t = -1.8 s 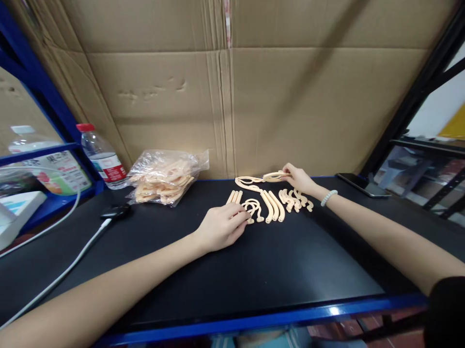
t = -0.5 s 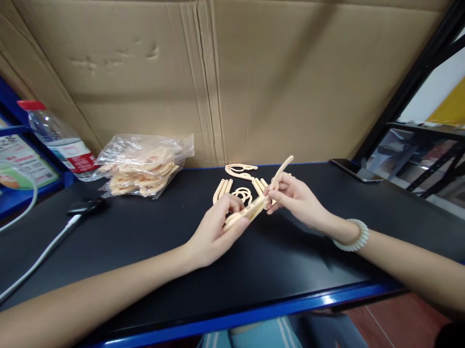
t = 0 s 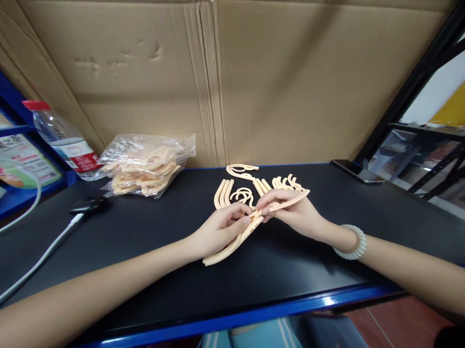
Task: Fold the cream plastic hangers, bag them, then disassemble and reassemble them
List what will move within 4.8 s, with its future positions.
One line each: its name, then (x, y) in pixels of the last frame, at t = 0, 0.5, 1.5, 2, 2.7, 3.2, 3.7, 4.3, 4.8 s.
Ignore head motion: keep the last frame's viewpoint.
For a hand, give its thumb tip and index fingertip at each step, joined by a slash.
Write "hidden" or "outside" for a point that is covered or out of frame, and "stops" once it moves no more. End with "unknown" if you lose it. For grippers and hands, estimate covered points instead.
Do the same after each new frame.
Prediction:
cream folding plastic hanger: (251, 223) (252, 237) (253, 241) (233, 239) (236, 228) (241, 224) (239, 217) stops
cream hanger inner arm piece: hidden hidden hidden hidden hidden hidden hidden (292, 171) (273, 192)
left hand: (255, 218)/(256, 222) (255, 225)/(253, 239) (257, 228)/(255, 242) (254, 211)/(248, 228) (245, 209)/(250, 202) (244, 197)/(253, 205) (246, 202)/(247, 213) (241, 198)/(242, 211) (242, 198)/(243, 211)
right hand: (262, 211)/(260, 210) (266, 227)/(262, 234) (273, 243)/(272, 248) (286, 177)/(279, 184) (274, 198)/(266, 191) (247, 247)/(250, 242) (260, 218)/(262, 223) (281, 188)/(281, 192) (278, 201)/(276, 208)

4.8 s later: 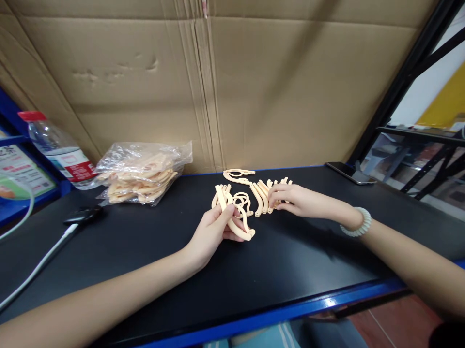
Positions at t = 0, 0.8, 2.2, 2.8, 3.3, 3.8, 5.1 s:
cream folding plastic hanger: (235, 221) (237, 224) (239, 211) (241, 223) (217, 248) (219, 232) (229, 215)
cream hanger outer arm piece: hidden hidden (274, 218) (282, 241) (282, 188) hidden hidden
left hand: (239, 203)/(240, 216) (248, 210)/(245, 222) (237, 209)/(240, 212) (237, 223)/(240, 225) (237, 205)/(233, 218) (224, 191)/(219, 205) (212, 190)/(212, 197)
right hand: (275, 205)/(273, 212) (263, 228)/(247, 230) (262, 200)/(258, 197) (251, 220)/(254, 236) (274, 191)/(273, 199) unknown

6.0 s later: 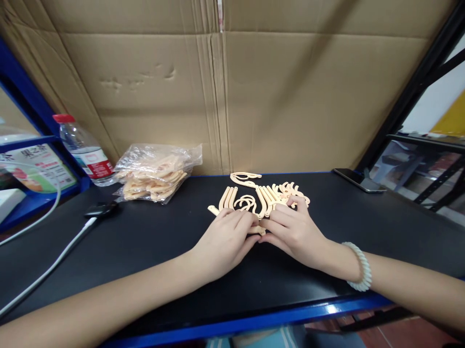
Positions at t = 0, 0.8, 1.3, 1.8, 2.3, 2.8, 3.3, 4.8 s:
cream folding plastic hanger: (243, 226) (204, 189) (213, 198) (220, 203) hidden hidden hidden hidden
cream hanger hook: hidden (273, 209) (274, 203) (266, 203) (240, 199) hidden hidden hidden
left hand: (257, 232)/(255, 233) (245, 219)/(239, 223) (209, 207)/(219, 216) (230, 217)/(228, 205) (233, 219)/(236, 212) (235, 218)/(235, 211) (235, 219)/(236, 210) (237, 219)/(235, 207)
right hand: (260, 233)/(265, 231) (264, 219)/(270, 225) (269, 205)/(268, 210) (264, 206)/(259, 205) (240, 211)/(237, 213) (269, 221)/(260, 204) (258, 216)/(259, 210) (266, 175)/(264, 173)

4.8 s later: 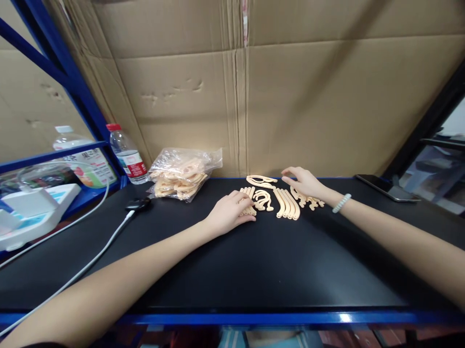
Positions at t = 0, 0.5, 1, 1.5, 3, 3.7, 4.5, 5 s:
cream folding plastic hanger: (261, 181) (258, 177) (273, 171) (277, 217) (280, 230) (275, 246) (258, 230) (261, 233)
cream hanger outer arm piece: hidden hidden hidden hidden hidden (315, 232) (309, 185) hidden
left hand: (256, 218)/(254, 207) (259, 218)/(258, 210) (259, 215)/(264, 209) (271, 223)/(274, 209) (277, 227)/(279, 231) (280, 231)/(273, 246) (273, 212)/(277, 217) (271, 210)/(277, 208)
right hand: (284, 178)/(281, 176) (262, 185)/(267, 178) (278, 172)/(281, 172) (285, 219)/(279, 210) (284, 223)/(284, 217) (292, 228)/(286, 238) (314, 191)/(308, 176) (277, 254)/(269, 245)

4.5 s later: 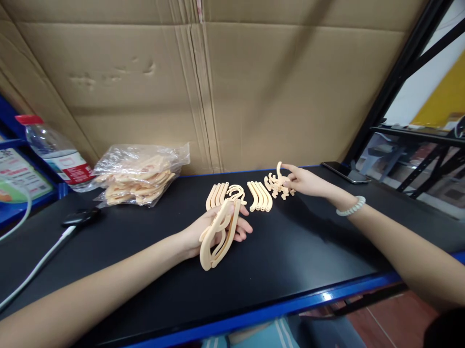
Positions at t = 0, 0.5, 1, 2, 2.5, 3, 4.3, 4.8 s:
cream folding plastic hanger: (219, 235) (224, 236) (226, 236) (234, 225) (235, 227) (235, 226) (234, 224) (233, 220)
cream hanger inner arm piece: hidden hidden hidden (264, 217) (268, 197) (269, 196) (264, 194) (264, 193)
left hand: (239, 211)/(246, 215) (239, 208)/(246, 206) (222, 197)/(233, 207) (233, 206)/(235, 216) (233, 207)/(239, 218) (234, 207)/(239, 218) (235, 207)/(237, 219) (238, 208)/(238, 216)
right hand: (284, 183)/(278, 169) (245, 255)/(236, 247) (241, 255)/(248, 250) (249, 236)/(257, 242) (267, 202)/(268, 207) (270, 202)/(268, 207) (262, 208)/(255, 208) (252, 241)/(242, 246)

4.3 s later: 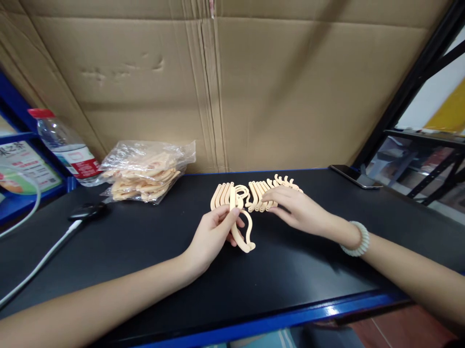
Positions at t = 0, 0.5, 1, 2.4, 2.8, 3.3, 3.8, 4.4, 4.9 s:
cream folding plastic hanger: (240, 226) (239, 222) (240, 217) (224, 250) (221, 247) (237, 234) (249, 218) (214, 208) (211, 200)
cream hanger outer arm piece: hidden hidden hidden (267, 223) (287, 184) hidden hidden hidden hidden
cream hanger hook: hidden hidden hidden hidden hidden hidden hidden (268, 237) (267, 213)
left hand: (242, 208)/(244, 221) (245, 210)/(244, 218) (240, 211)/(247, 211) (242, 219)/(236, 232) (238, 206)/(236, 215) (233, 198)/(228, 206) (245, 220)/(245, 203) (255, 241)/(247, 247) (211, 210)/(216, 211)
right hand: (269, 211)/(261, 210) (259, 246)/(247, 249) (259, 238)/(244, 217) (266, 221)/(268, 234) (293, 181)/(282, 184) (266, 235)/(251, 228) (260, 241)/(263, 237) (258, 246)/(262, 245) (261, 221)/(260, 220)

